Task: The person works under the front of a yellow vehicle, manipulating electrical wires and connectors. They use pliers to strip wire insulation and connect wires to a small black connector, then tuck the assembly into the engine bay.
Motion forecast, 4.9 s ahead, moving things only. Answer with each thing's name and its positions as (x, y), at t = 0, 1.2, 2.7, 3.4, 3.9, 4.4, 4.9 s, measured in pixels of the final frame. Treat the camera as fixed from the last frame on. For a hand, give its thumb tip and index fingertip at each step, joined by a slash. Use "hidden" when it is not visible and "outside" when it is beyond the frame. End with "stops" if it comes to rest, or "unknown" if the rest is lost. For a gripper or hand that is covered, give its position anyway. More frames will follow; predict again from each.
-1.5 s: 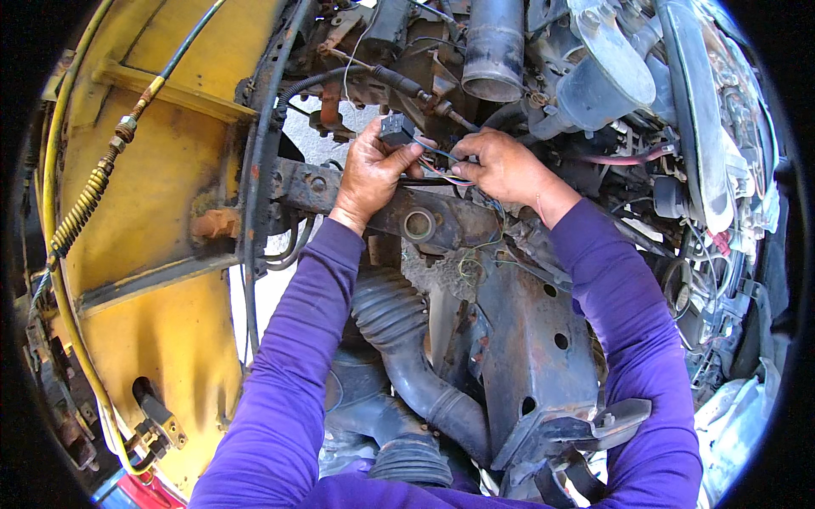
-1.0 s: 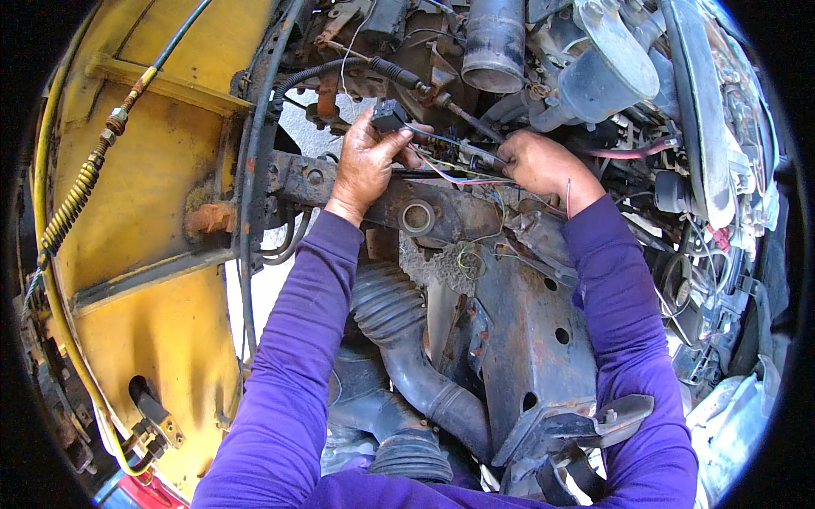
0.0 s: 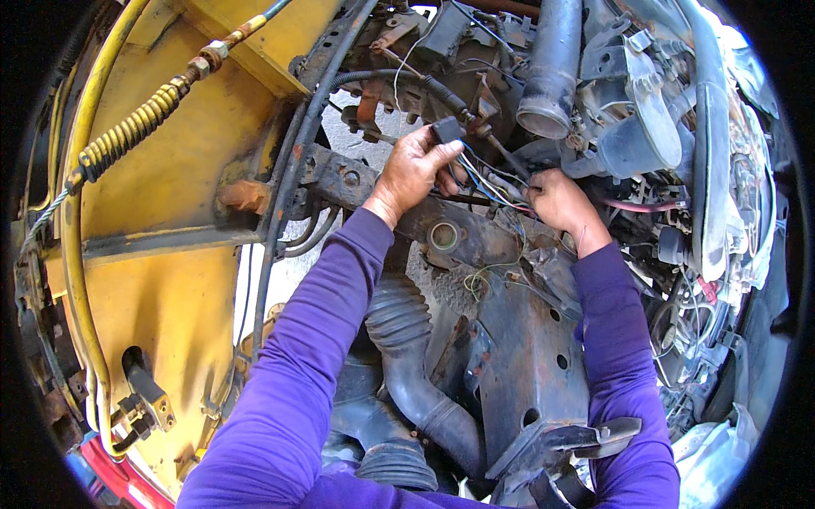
small black connector with colored wires: (447, 131) hidden (462, 158) (473, 144) (467, 171) (465, 172) (469, 159)
left hand: (459, 145)/(460, 140) (451, 116)/(448, 132) (472, 181)/(464, 146) (474, 158)/(464, 140) (454, 184)/(472, 155) (453, 186)/(472, 157) (466, 180)/(471, 152)
right hand: (528, 195)/(531, 194) (493, 185)/(494, 174) (498, 186)/(503, 173) (486, 183)/(498, 174) (506, 180)/(498, 159) (490, 184)/(487, 165) (491, 182)/(492, 170)

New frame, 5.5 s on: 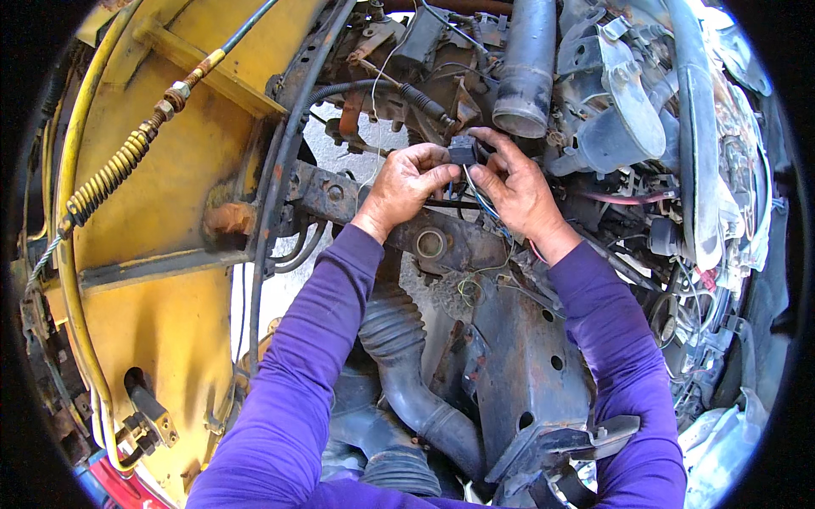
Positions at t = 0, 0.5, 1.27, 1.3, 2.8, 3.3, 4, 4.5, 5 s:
small black connector with colored wires: (462, 151) (472, 146) (474, 155) (474, 158) (481, 137) (464, 155) (462, 153) (431, 164) hidden
left hand: (458, 176)/(456, 163) (459, 183)/(457, 167) (463, 181)/(461, 176) (461, 182)/(459, 176) (426, 189)/(450, 193) (404, 229)/(428, 232) (457, 191)/(431, 138) (443, 157)/(446, 164) (433, 160)/(429, 166)
right hand: (472, 170)/(472, 141) (487, 150)/(472, 157) (483, 171)/(472, 142) (483, 174)/(473, 143) (483, 153)/(488, 152) (466, 165)/(456, 162) (464, 166)/(457, 165) (473, 178)/(462, 159) (466, 186)/(465, 168)

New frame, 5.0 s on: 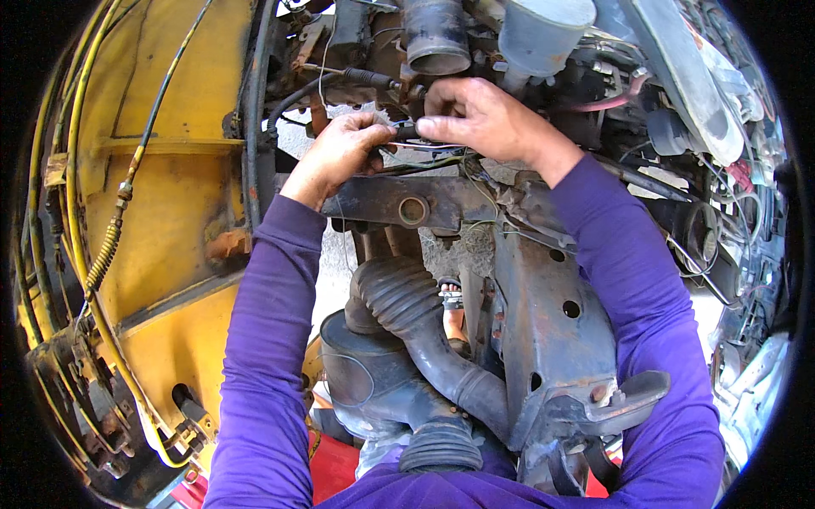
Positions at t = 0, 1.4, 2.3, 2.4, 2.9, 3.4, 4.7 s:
left hand: (393, 130)/(393, 136) (357, 147)/(343, 133) (353, 157)/(347, 141) (351, 153)/(341, 141) (345, 151)/(343, 137) (347, 148)/(341, 139) (423, 144)/(421, 140)
right hand: (423, 145)/(426, 126) (466, 141)/(457, 133) (462, 146)/(458, 139) (460, 147)/(459, 139) (454, 151)/(438, 138) (466, 149)/(448, 140) (449, 126)/(439, 108)

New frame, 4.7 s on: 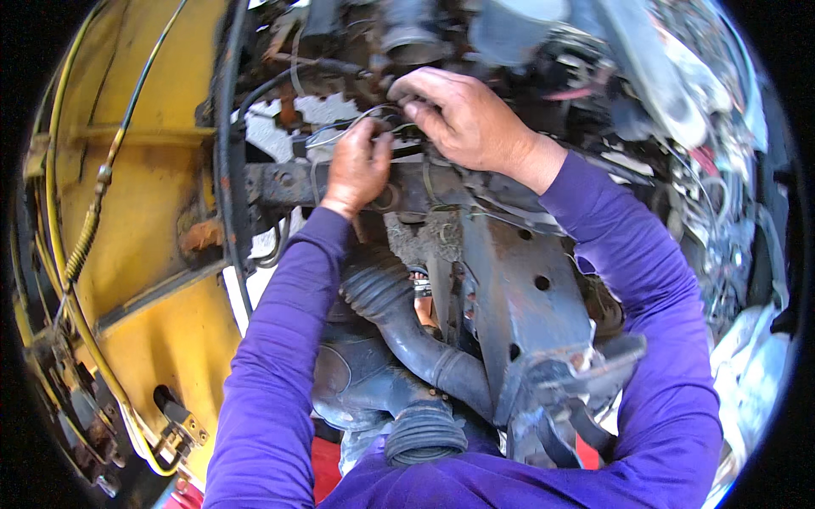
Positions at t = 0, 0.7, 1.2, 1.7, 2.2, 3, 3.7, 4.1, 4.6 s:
dark-handled metal pliers: hidden (614, 389) (687, 404) (429, 159) (421, 152) (421, 148) (414, 125) stops
left hand: (384, 134)/(381, 130) (357, 112)/(357, 106) (383, 124)/(382, 122) (387, 126)/(383, 123) (385, 125)/(381, 123) (378, 127)/(381, 122) (373, 119)/(372, 114) (378, 124)/(363, 107) (383, 128)/(361, 104)
right hand: (410, 112)/(400, 97) (602, 393)/(639, 382) (672, 409)/(689, 389) (435, 189)/(441, 190) (434, 190)/(432, 184) (418, 184)/(427, 175) (442, 162)/(442, 142) (441, 167)/(440, 142) (449, 166)/(445, 137)

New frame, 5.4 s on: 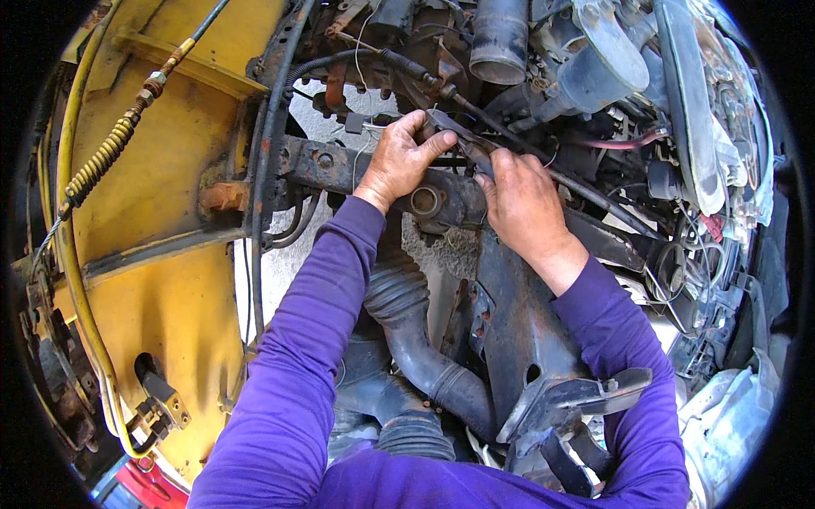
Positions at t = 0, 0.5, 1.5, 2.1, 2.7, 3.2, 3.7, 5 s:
dark-handled metal pliers: (469, 143) (482, 129) (496, 169) (472, 196) (475, 185) (470, 185) stops
left hand: (457, 137)/(445, 133) (451, 133)/(432, 131) (436, 151)/(442, 145) (417, 154)/(415, 155) (433, 152)/(427, 147) (440, 167)/(436, 146) (426, 158)/(437, 136) (432, 147)/(427, 146)
right hand: (485, 182)/(496, 166) (492, 172)/(506, 156) (513, 205)/(512, 205) (478, 205)/(464, 217) (472, 196)/(462, 208) (464, 202)/(461, 214) stops

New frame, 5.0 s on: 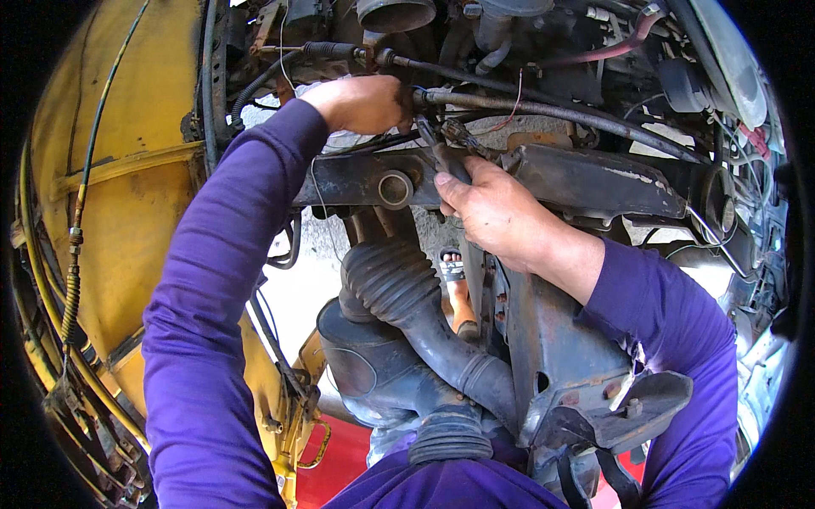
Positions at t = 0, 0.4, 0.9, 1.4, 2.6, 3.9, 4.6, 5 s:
left hand: (400, 122)/(398, 121) (427, 147)/(403, 126) (434, 146)/(401, 127) (439, 139)/(411, 137) (444, 146)/(414, 134) (437, 147)/(404, 130) (434, 150)/(403, 132) (434, 149)/(398, 124)

